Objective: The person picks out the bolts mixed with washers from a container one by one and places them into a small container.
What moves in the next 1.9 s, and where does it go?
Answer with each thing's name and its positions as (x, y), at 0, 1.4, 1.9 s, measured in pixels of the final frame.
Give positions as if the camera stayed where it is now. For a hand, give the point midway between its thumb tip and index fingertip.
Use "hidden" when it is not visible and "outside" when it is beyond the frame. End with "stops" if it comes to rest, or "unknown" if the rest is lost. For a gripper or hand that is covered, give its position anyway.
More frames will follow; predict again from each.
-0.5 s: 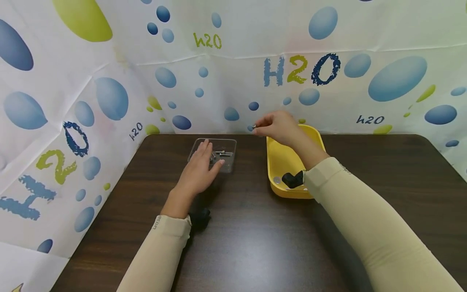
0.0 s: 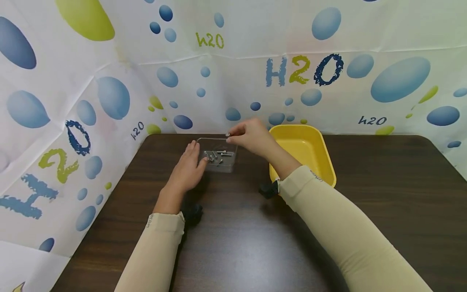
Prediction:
small silver bolt: (228, 135) (209, 159) (208, 158)
right hand: (221, 138) (204, 159) (204, 159)

